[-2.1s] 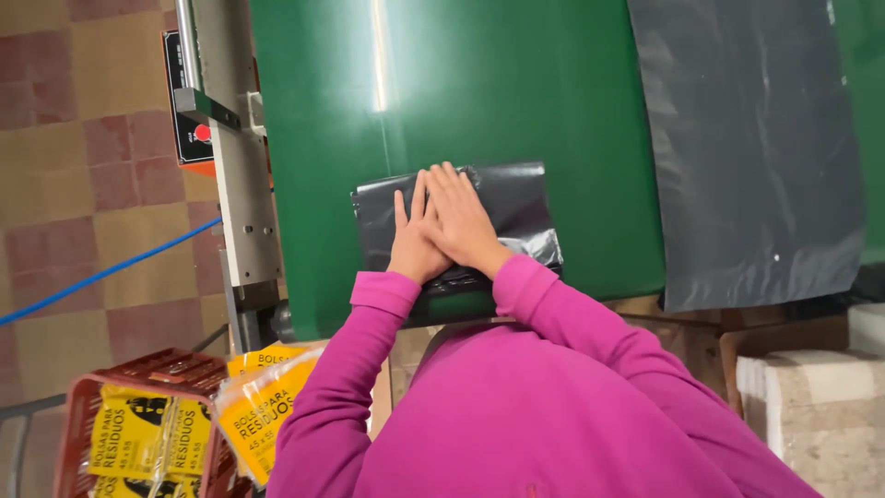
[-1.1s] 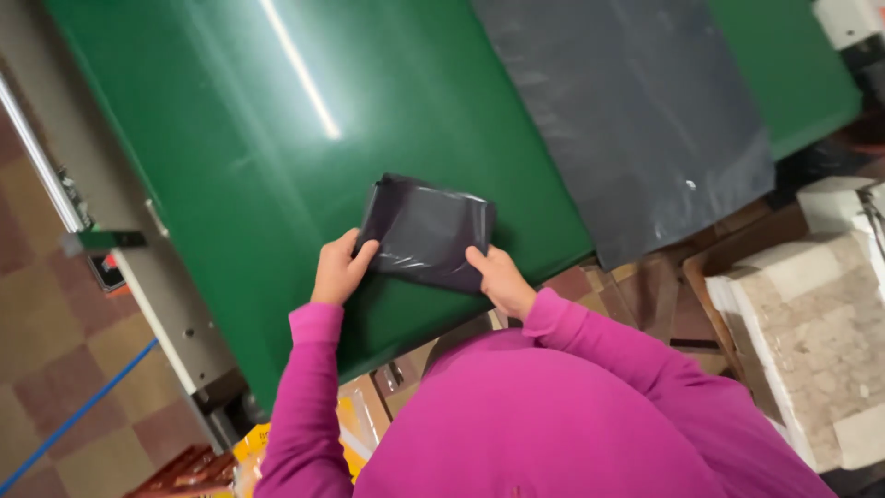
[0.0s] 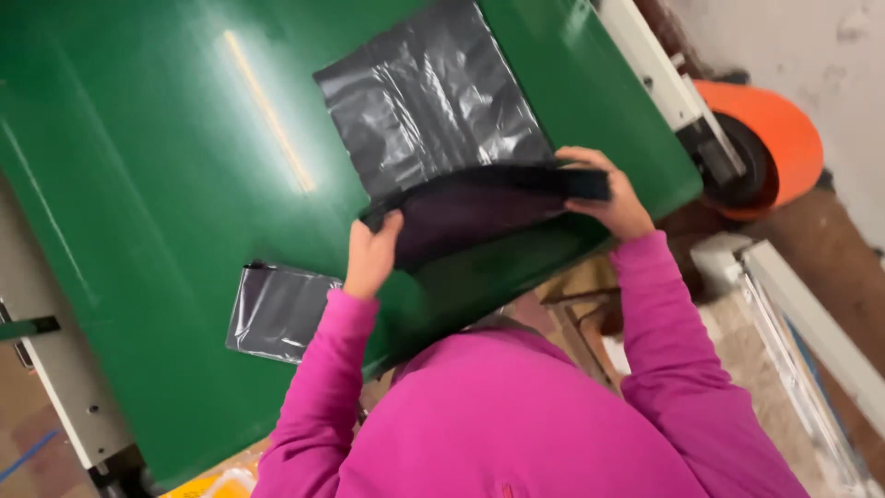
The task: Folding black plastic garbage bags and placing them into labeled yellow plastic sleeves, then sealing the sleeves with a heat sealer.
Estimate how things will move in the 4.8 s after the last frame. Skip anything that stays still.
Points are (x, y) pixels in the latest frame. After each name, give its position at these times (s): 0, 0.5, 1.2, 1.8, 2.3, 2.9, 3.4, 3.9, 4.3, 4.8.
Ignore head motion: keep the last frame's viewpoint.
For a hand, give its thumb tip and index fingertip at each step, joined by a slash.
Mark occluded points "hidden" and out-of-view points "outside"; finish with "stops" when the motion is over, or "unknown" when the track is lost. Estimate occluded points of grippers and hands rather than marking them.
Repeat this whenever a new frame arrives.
black plastic garbage bags: (454, 155) (460, 103) (458, 103) (504, 143) (515, 176) (543, 201) (556, 275) (518, 276) (518, 261) (523, 277)
left hand: (402, 219)/(407, 220) (400, 166)/(393, 169) (398, 167)/(391, 182) (493, 168)/(470, 135) (488, 256)/(460, 208) (479, 166)/(495, 192) (561, 226)/(546, 214) (317, 465)/(310, 462) outside outside
right hand: (567, 199)/(576, 150) (524, 64)/(528, 32) (515, 68)/(504, 51) (503, 187)/(507, 142) (540, 164)/(561, 121) (573, 238)/(565, 232) (582, 217)/(586, 176) (566, 218)/(574, 218) (563, 205)/(571, 207) (567, 223)/(577, 224)

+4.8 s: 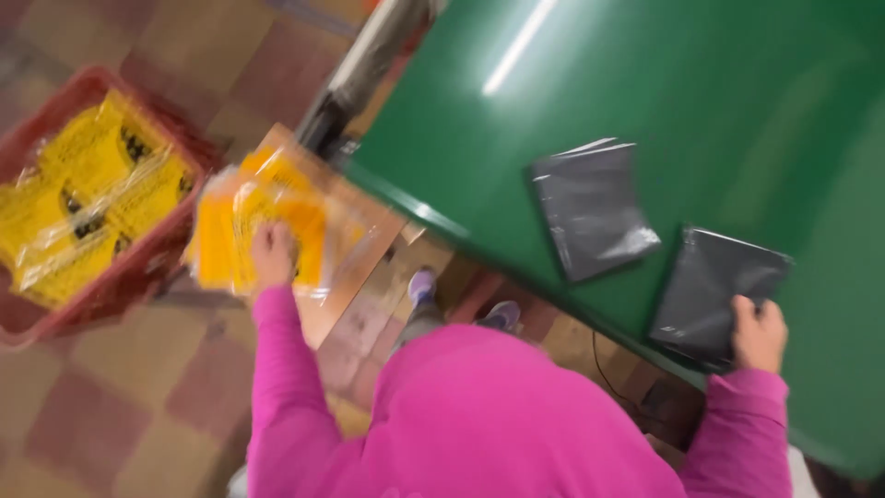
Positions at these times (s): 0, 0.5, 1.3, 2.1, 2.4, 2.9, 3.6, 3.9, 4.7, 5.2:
black plastic garbage bags: (595, 210) (595, 210) (595, 210) (595, 210) (595, 210) (595, 210) (540, 189) (553, 198) (581, 260) (577, 274)
black plastic garbage bags: (716, 296) (720, 345) (689, 304) (647, 291) (640, 306) hidden hidden hidden hidden hidden
yellow labeled plastic sleeve: (283, 238) (735, 167) (758, 157) (731, 177) (723, 215) (749, 218) (733, 167) stops
yellow labeled plastic sleeve: hidden (365, 272) (365, 272) (365, 272) (365, 272) (365, 272) (365, 272) (185, 205) (561, 50) (563, 52)
left hand: (287, 223)/(293, 229) (705, 222)/(700, 216) (707, 214)/(703, 206) (619, 233)/(613, 222) (605, 263)/(604, 255) (639, 206)/(636, 189) (342, 210)/(336, 207) (293, 245)/(278, 237) (481, 99)/(484, 102) (478, 63)/(479, 45)
right hand: (741, 298)/(742, 307) (764, 351)/(759, 333) (728, 311)/(731, 294) (713, 252)/(702, 256) (705, 299)/(698, 308) (832, 302)/(822, 309) (579, 191)/(584, 187) (585, 199)/(589, 193) (602, 271)/(599, 266) (601, 287)/(600, 277)

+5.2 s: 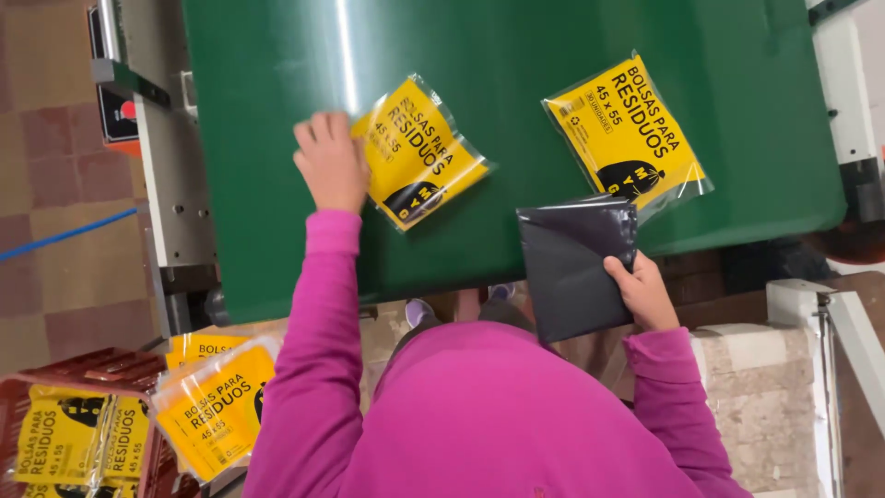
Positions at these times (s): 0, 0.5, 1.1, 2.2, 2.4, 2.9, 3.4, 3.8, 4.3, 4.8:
black plastic garbage bags: (577, 268) (529, 271) (474, 278) (470, 258) hidden hidden hidden hidden hidden hidden
yellow labeled plastic sleeve: (419, 152) (427, 152) (434, 167) (468, 196) (533, 106) (601, 85) (600, 70) (651, 67) (849, 368) (749, 387)
left hand: (370, 142)/(360, 128) (462, 211)/(454, 203) (483, 211)/(479, 204) (415, 256)/(412, 249) (422, 147)/(416, 135) (606, 94)/(603, 61) (650, 121)/(623, 39) (646, 131)/(649, 69) (747, 342)/(808, 325) (751, 345)/(750, 342)
right hand: (608, 258)/(603, 247) (561, 260)/(552, 250) (494, 256)/(490, 242) (528, 220)/(534, 232) (604, 73)/(600, 93) (673, 124)/(678, 130) (666, 122)/(676, 123) (726, 98)/(724, 102) (861, 348)/(868, 343) (771, 424)/(775, 411)

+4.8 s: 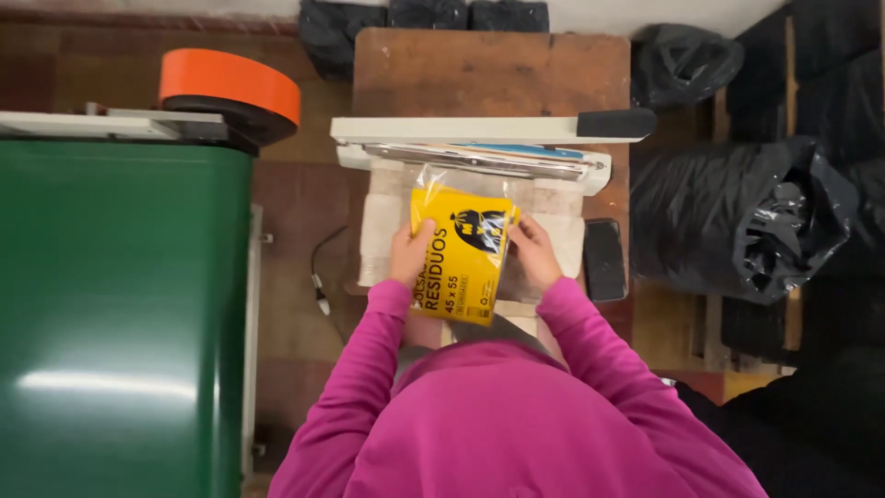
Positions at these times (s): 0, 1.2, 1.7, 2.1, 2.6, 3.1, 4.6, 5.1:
yellow labeled plastic sleeve: hidden (531, 206) (524, 207) (507, 213) stops
yellow labeled plastic sleeve: (460, 249) (448, 203) (433, 201) (413, 206) stops
white heat sealer arm with black handle: (491, 129) (491, 129) (491, 129) (491, 129) (447, 138) (437, 152) (483, 151) (467, 131)
left hand: (433, 226)/(436, 220) (414, 169)/(400, 165) (472, 207)/(445, 171) (469, 205)/(444, 170) (512, 235)/(501, 192) (504, 224)/(497, 199) (460, 220)/(407, 197) (465, 216)/(410, 196)
right hand: (511, 226)/(503, 216) (548, 183)/(563, 162) (482, 215)/(489, 176) (480, 213)/(489, 174) (490, 134)/(506, 126) (497, 151)/(510, 142) (531, 142)/(546, 125) (528, 124)/(538, 104)

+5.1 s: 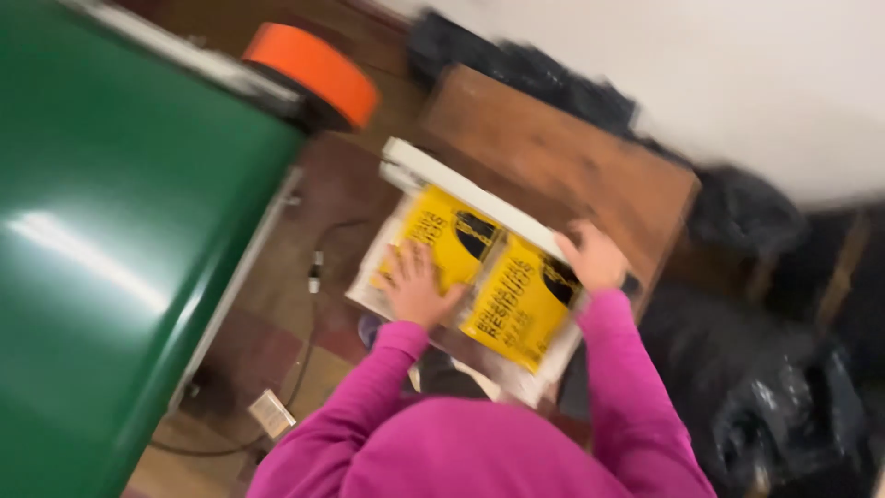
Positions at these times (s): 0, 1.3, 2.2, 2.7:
yellow labeled plastic sleeve: (523, 302) (523, 302) (523, 302) (506, 289)
white heat sealer arm with black handle: (505, 216) (513, 197) (513, 207) (527, 203)
left hand: (462, 289)/(421, 243) (541, 324)/(536, 267) (440, 251)/(408, 207) (444, 247)/(435, 233)
right hand: (559, 240)/(575, 227) (561, 223)/(574, 223) (591, 235)/(588, 236) (526, 286)/(531, 284)

